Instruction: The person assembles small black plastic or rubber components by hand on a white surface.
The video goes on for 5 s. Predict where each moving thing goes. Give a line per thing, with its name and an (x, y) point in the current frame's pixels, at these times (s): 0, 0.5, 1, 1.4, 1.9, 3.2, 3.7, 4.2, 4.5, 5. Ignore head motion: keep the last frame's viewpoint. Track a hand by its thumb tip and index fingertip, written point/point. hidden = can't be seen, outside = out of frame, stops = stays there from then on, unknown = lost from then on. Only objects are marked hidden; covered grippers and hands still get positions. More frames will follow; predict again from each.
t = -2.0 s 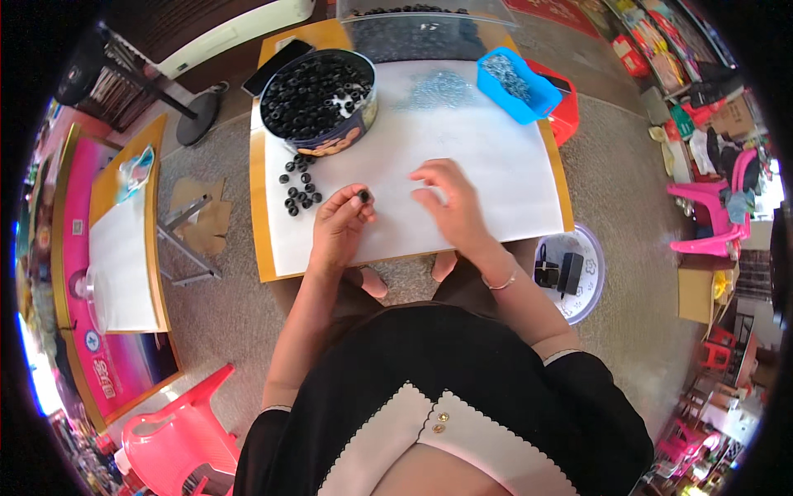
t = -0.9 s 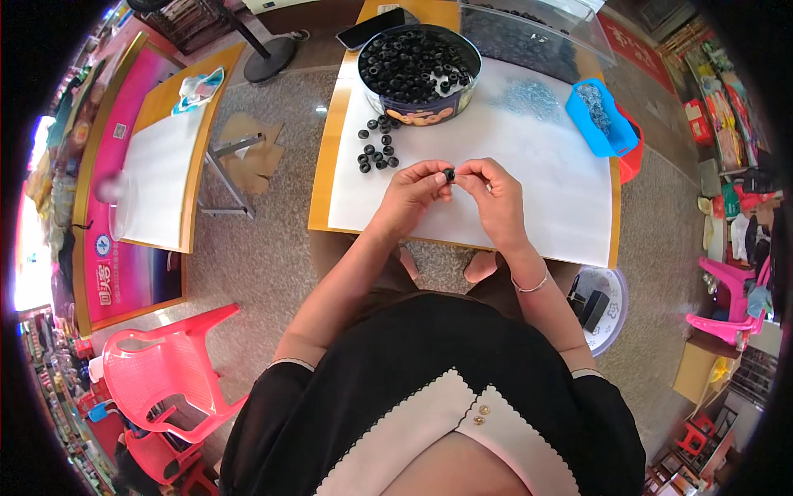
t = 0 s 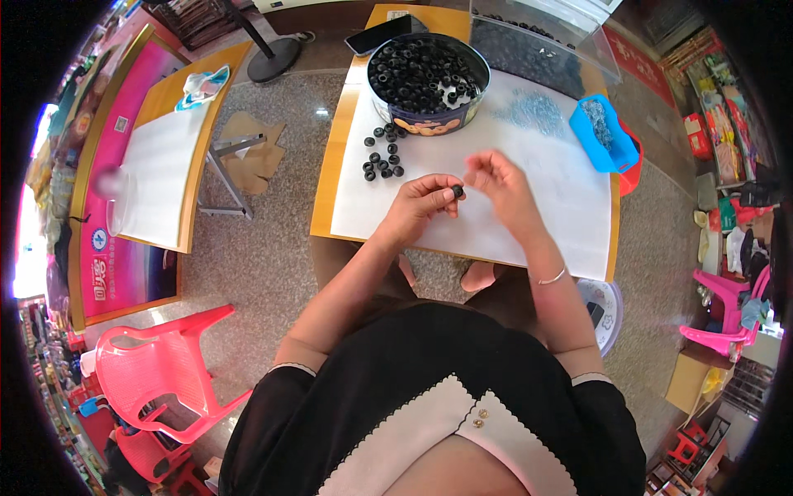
left hand: (450, 193)/(459, 185) (450, 188)/(459, 183) (447, 184)/(456, 178) (444, 184)/(453, 177) (444, 184)/(453, 177) (438, 180)/(447, 172) (445, 187)/(454, 178) (448, 191)/(442, 156) (446, 190)/(448, 161) unknown
right hand: (471, 174)/(469, 165) (451, 83)/(446, 85) (462, 86)/(463, 89) (444, 90)/(442, 84) (432, 87)/(423, 82) (466, 186)/(457, 175) (465, 191)/(462, 182) (459, 201)/(449, 185) (453, 197)/(448, 182) (456, 192)/(444, 182)

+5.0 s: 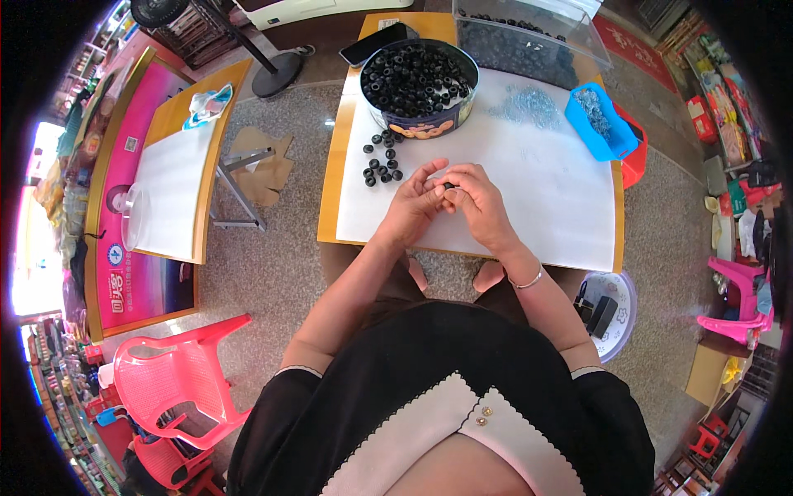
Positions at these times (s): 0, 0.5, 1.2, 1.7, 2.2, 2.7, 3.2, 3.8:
small black round component: hidden hidden hidden hidden hidden (460, 107) (447, 182) (443, 179)
right hand: (453, 191)/(442, 182) (482, 111)/(478, 93) (504, 101)/(501, 99) (500, 105)/(499, 107) (452, 88)/(447, 89) (465, 112)/(463, 100) (454, 190)/(449, 174) (457, 185)/(451, 169)

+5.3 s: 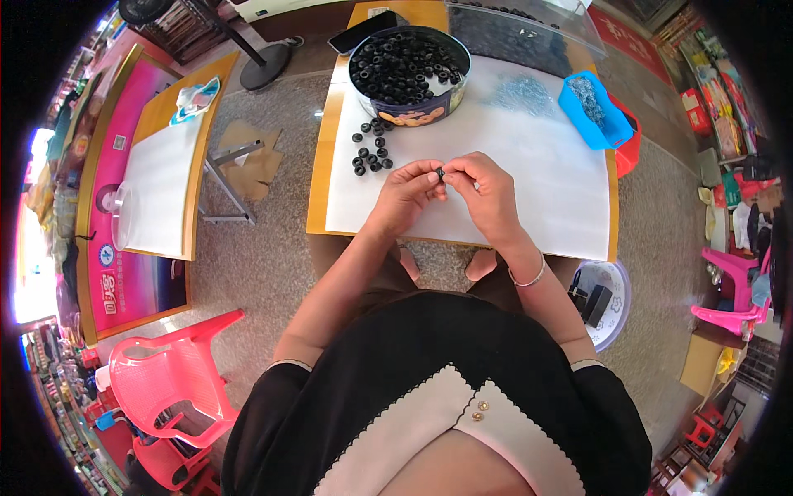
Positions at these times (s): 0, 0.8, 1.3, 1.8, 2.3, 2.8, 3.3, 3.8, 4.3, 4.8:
small black plastic insert: hidden hidden hidden hidden (441, 103) (453, 154) (447, 166) (445, 173) stops
right hand: (453, 174)/(451, 168) (444, 197)/(434, 166) (456, 63)/(449, 64) (447, 77)/(443, 76) (449, 104)/(438, 98) (460, 157)/(453, 145) (455, 170)/(450, 159) (454, 176)/(446, 165) (454, 183)/(440, 168) (447, 186)/(435, 169)

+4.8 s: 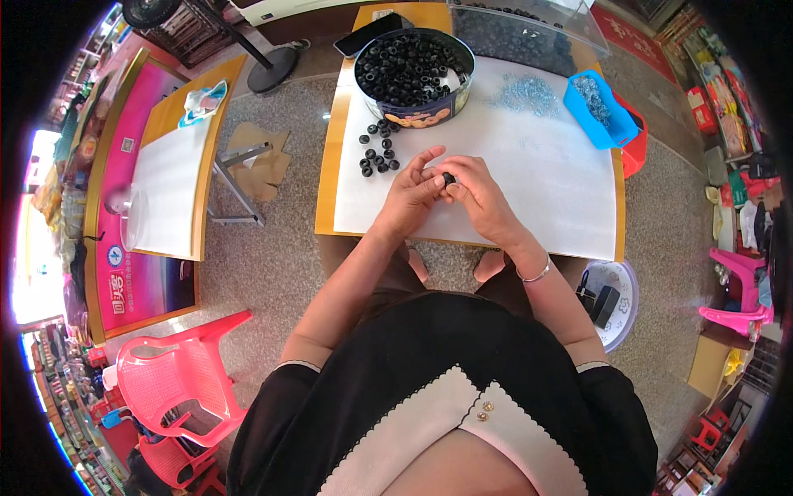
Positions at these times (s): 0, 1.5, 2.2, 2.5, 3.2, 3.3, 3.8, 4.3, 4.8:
left hand: (441, 175)/(441, 150) (442, 174)/(447, 166) (442, 175)/(437, 163) (434, 170)/(432, 153) (439, 175)/(435, 148) (439, 177)/(435, 148) (437, 172)/(435, 147) (437, 170)/(436, 148) (440, 168)/(448, 154)
right hand: (453, 187)/(441, 170) (464, 176)/(458, 173) (457, 178)/(442, 166) (451, 177)/(436, 164) (445, 180)/(435, 178) (445, 179)/(435, 176) (447, 175)/(432, 169) (453, 175)/(442, 165) outside

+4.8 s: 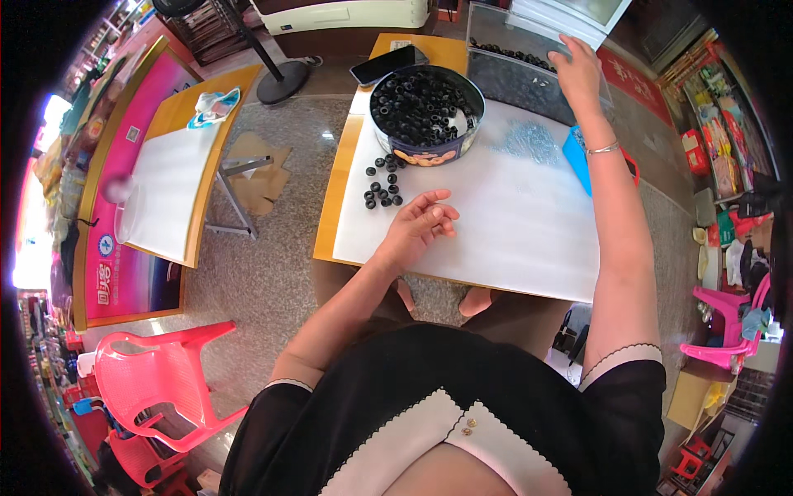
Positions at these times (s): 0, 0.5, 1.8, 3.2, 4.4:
left hand: (440, 207)/(447, 194) (439, 208)/(448, 196) (426, 212)/(434, 208) (437, 212)/(446, 205) (434, 208)/(442, 205)
right hand: (561, 46)/(564, 31) (446, 114)/(445, 113) (477, 215)/(475, 202) (456, 216)/(456, 211) (514, 158)/(515, 155)

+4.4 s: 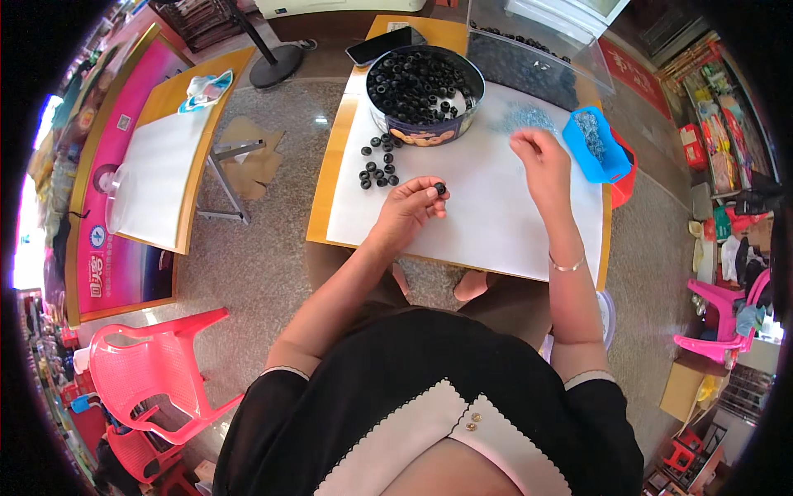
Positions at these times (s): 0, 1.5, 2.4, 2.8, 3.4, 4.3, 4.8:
small black round component: (440, 188) (438, 185) (441, 188) (442, 193) (449, 204) (439, 200) (438, 192)
small black plastic insert: hidden (455, 171) (447, 191) (446, 195) (452, 204) (441, 201) (441, 192)
left hand: (433, 189)/(442, 186) (432, 185)/(441, 181) (434, 185)/(443, 180) (435, 190)/(444, 181) (445, 203)/(436, 164) (435, 199)/(438, 169) (433, 190)/(436, 171)
right hand: (516, 140)/(517, 138) (463, 177)/(456, 166) (455, 194)/(452, 185) (457, 201)/(452, 192) (457, 213)/(442, 196) (443, 214)/(436, 193) (446, 204)/(451, 186)

